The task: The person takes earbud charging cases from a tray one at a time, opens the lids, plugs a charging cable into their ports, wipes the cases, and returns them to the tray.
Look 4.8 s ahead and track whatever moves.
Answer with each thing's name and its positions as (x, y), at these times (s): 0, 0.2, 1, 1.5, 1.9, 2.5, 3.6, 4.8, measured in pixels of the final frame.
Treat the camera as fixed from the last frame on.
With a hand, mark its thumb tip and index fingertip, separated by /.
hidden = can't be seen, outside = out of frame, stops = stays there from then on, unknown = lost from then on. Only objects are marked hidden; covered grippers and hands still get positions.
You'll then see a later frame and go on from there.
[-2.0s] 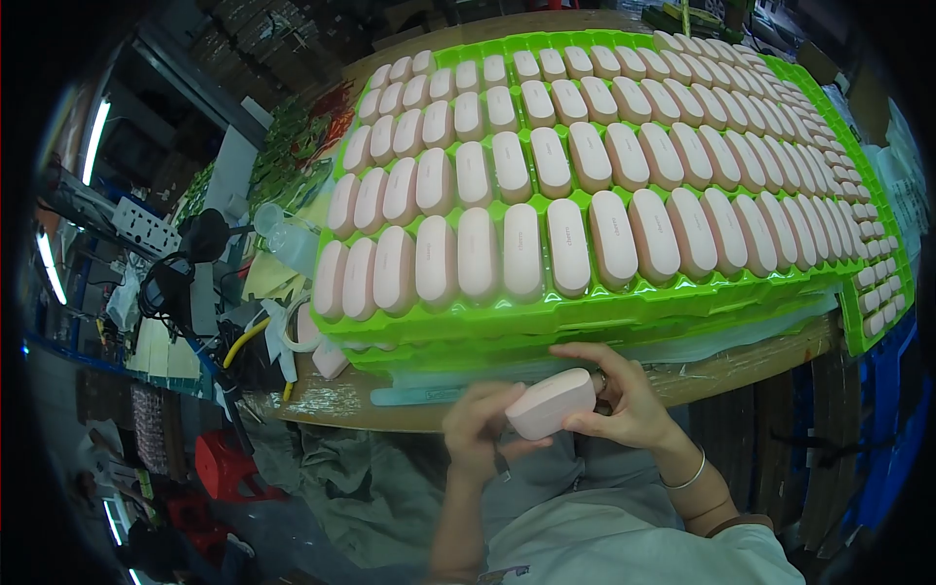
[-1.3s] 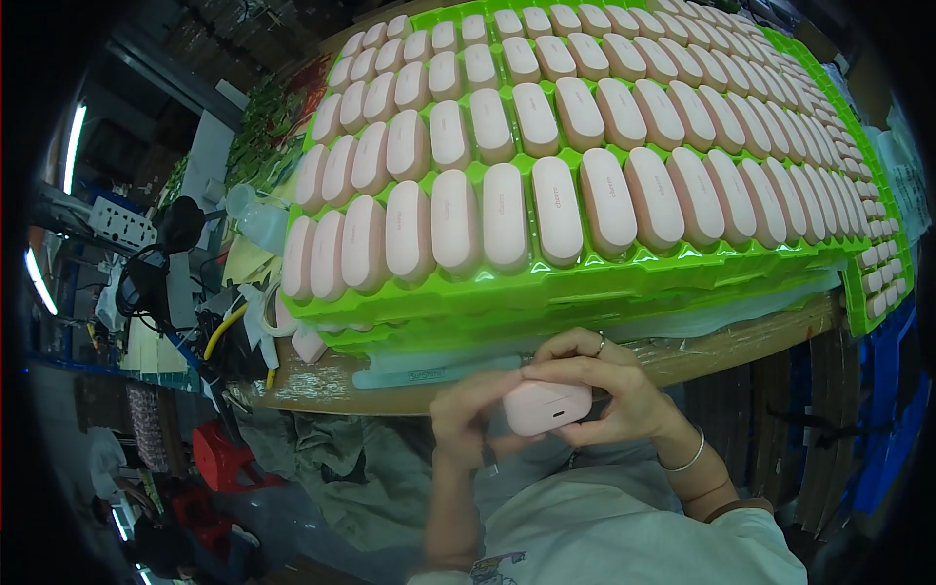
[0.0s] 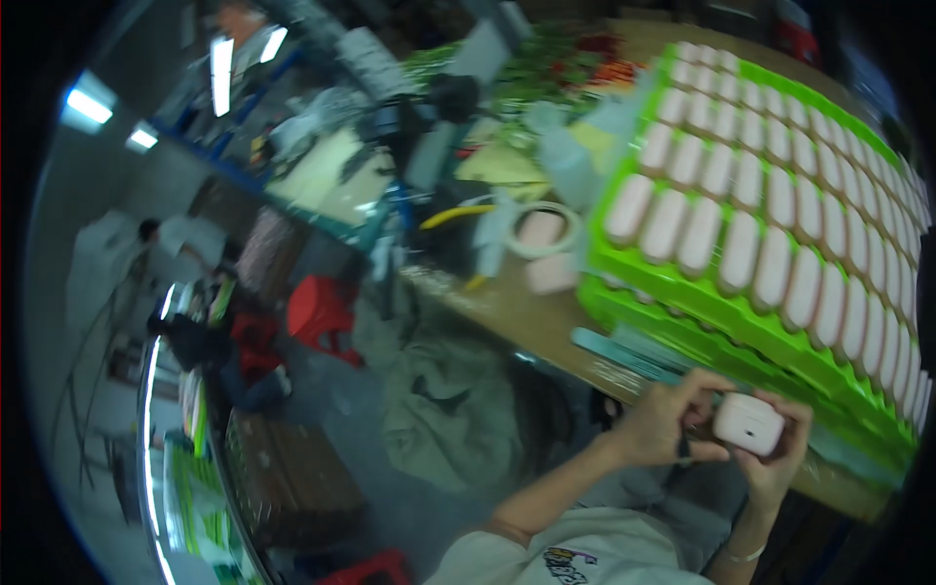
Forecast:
pink earbud charging case: (747, 423) (749, 416) (746, 424) (752, 424) (751, 429) (746, 442) (743, 443) (768, 431)
short black charging cable: (683, 445) (718, 422) (717, 451) (731, 435) (731, 437) (726, 452) hidden (684, 418)
left hand: (719, 458)/(721, 387) (714, 439)/(711, 407) (707, 451)/(696, 443) (716, 440)/(730, 424) (714, 442)/(725, 429) (715, 458)/(706, 448) (717, 473)/(708, 458) (709, 466)/(710, 387)
right hand: (731, 452)/(777, 402) (740, 443)/(775, 394) (728, 449)/(771, 396) (745, 442)/(775, 410) (738, 446)/(770, 414) (726, 466)/(758, 421) (728, 470)/(754, 416) (753, 462)/(796, 415)

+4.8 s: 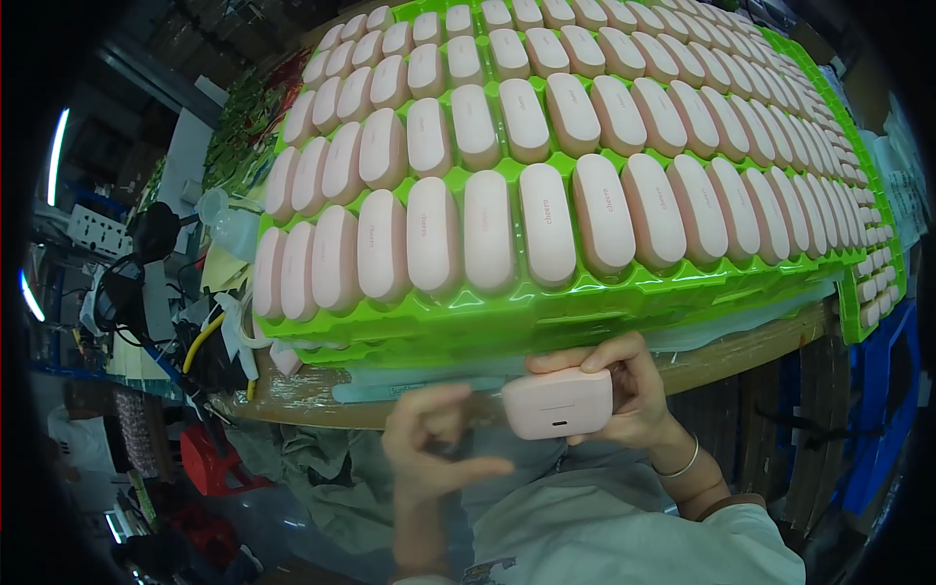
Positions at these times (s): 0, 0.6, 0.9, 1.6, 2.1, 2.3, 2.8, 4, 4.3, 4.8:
pink earbud charging case: (557, 404) (551, 400) (559, 405) (521, 409) (524, 420) (519, 416) (534, 399) (532, 418) (530, 420) (538, 408)
short black charging cable: (437, 446) (466, 434) (451, 448) (457, 452) (444, 461) (433, 430) (472, 456) (457, 461) (467, 456) (466, 469)
left hand: (508, 471)/(452, 395) (535, 435)/(493, 373) (493, 446)/(485, 390) (501, 423)/(494, 395) (487, 447)/(488, 389) (474, 410)/(483, 372) (538, 448)/(486, 364) (528, 452)/(476, 391) (525, 457)/(481, 403) (524, 441)/(495, 405)
right hand: (564, 439)/(585, 368) (561, 437)/(579, 361) (561, 446)/(575, 374) (528, 441)/(527, 353) (531, 445)/(542, 346) (529, 444)/(541, 344) (544, 433)/(553, 324) (545, 454)/(533, 364) (551, 478)/(536, 348) (545, 445)/(547, 340)

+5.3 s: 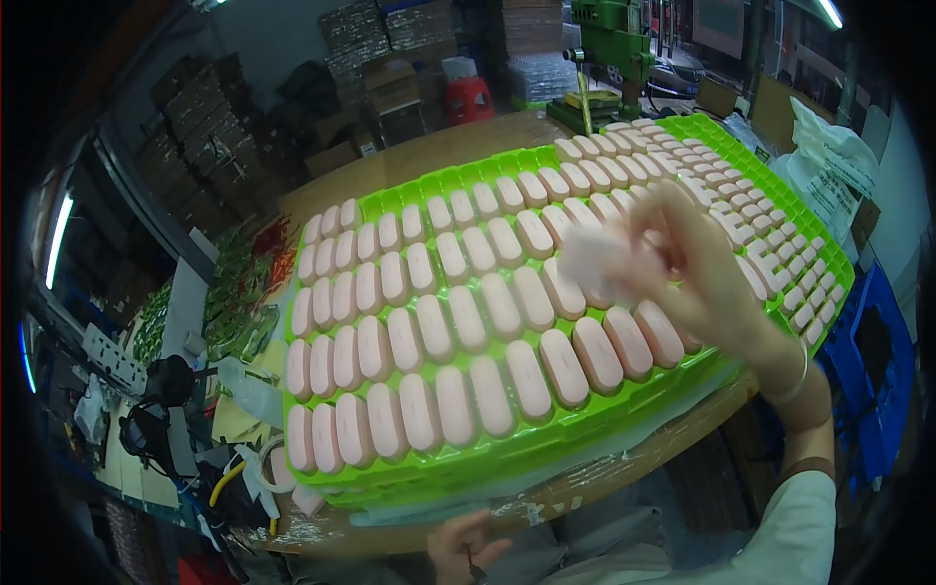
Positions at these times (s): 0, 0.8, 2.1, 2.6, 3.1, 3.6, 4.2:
pink earbud charging case: (350, 212) (350, 212) (501, 527) (499, 515) (504, 502) stops
short black charging cable: (474, 567) (464, 549) hidden (507, 576) hidden hidden hidden
light blue buffing stick: (420, 510) (420, 510) (420, 510) (420, 510) (415, 510) (459, 549) (426, 537)
left hand: (503, 535)/(489, 513) (495, 522)/(493, 509) (443, 541)/(459, 538) (512, 557)/(481, 527) (459, 527)/(452, 510) (462, 547)/(469, 533) (444, 544)/(451, 517)
right hand: (611, 277)/(624, 243) (433, 159)/(442, 145) (517, 537)/(517, 483) (518, 528)/(529, 479) (512, 523)/(523, 489) (508, 515)/(522, 490) (510, 513)/(527, 486)

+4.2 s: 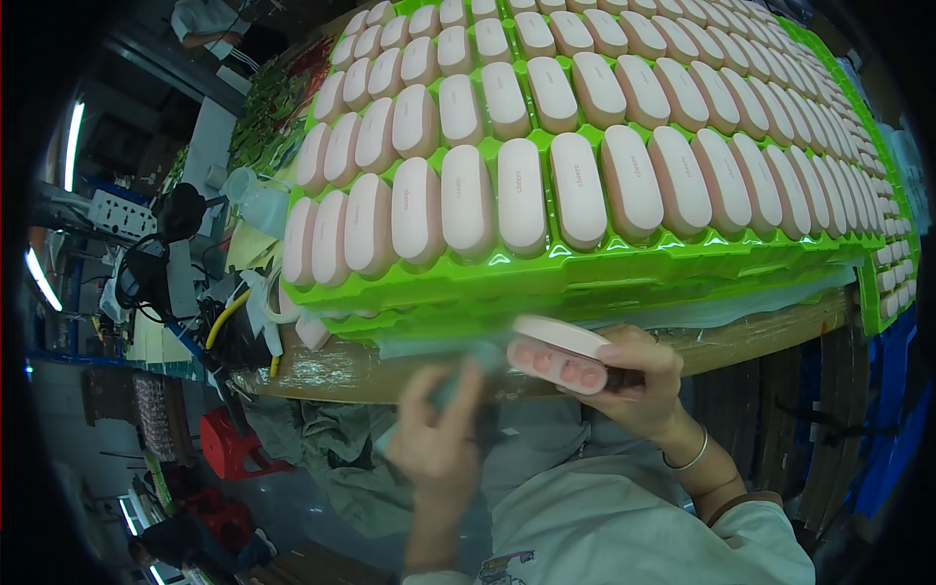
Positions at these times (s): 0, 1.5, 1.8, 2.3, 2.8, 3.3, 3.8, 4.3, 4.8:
pink earbud charging case: (559, 355) (570, 392) (579, 391) (570, 387) (556, 379) (556, 384) (691, 50) hidden hidden
pink earbud charging case: (379, 12) (379, 12) (379, 12) (379, 12) (379, 12) (379, 12) (379, 12) (379, 12) (415, 74)
short black charging cable: hidden (515, 448) (515, 453) (510, 449) (501, 448) (509, 452) (537, 441) (524, 446) (517, 439)
light blue buffing stick: (443, 392) (442, 373) stops
left hand: (464, 406)/(482, 370) (561, 434)/(513, 355) (562, 421)/(523, 365) (559, 431)/(521, 360) (549, 427)/(496, 345) (543, 393)/(512, 372) (558, 394)/(504, 341) (538, 373)/(519, 342) (528, 370)/(519, 348)
right hand: (562, 378)/(602, 343) (572, 419)/(558, 360) (581, 436)/(593, 339) (579, 431)/(570, 327) (565, 414)/(570, 330) (567, 406)/(571, 330) (741, 46)/(731, 3) outside (349, 13)/(361, 3)

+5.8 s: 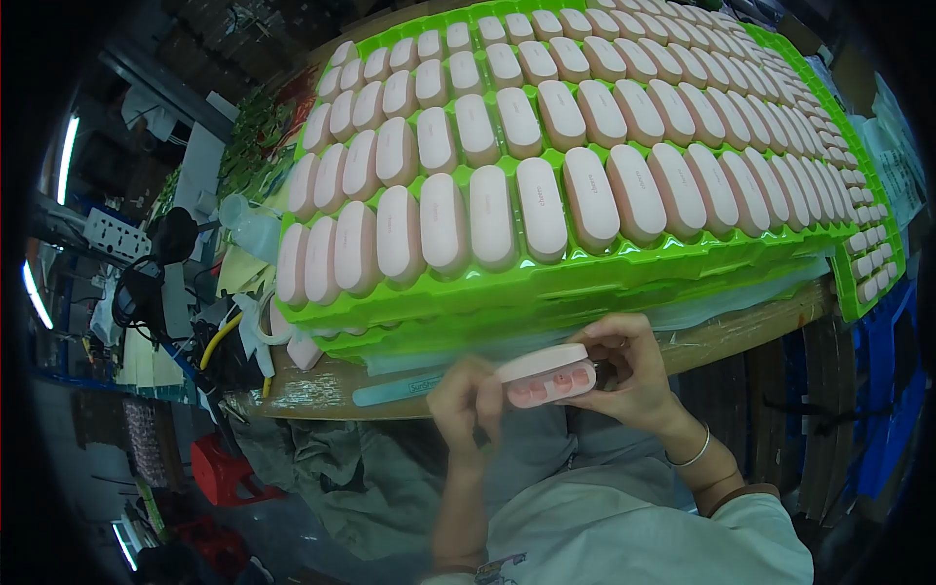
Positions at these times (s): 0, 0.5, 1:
pink earbud charging case: (546, 377) (556, 374) (561, 365)
left hand: (493, 375)/(494, 390) (510, 429)/(477, 380) (486, 406)/(476, 400)

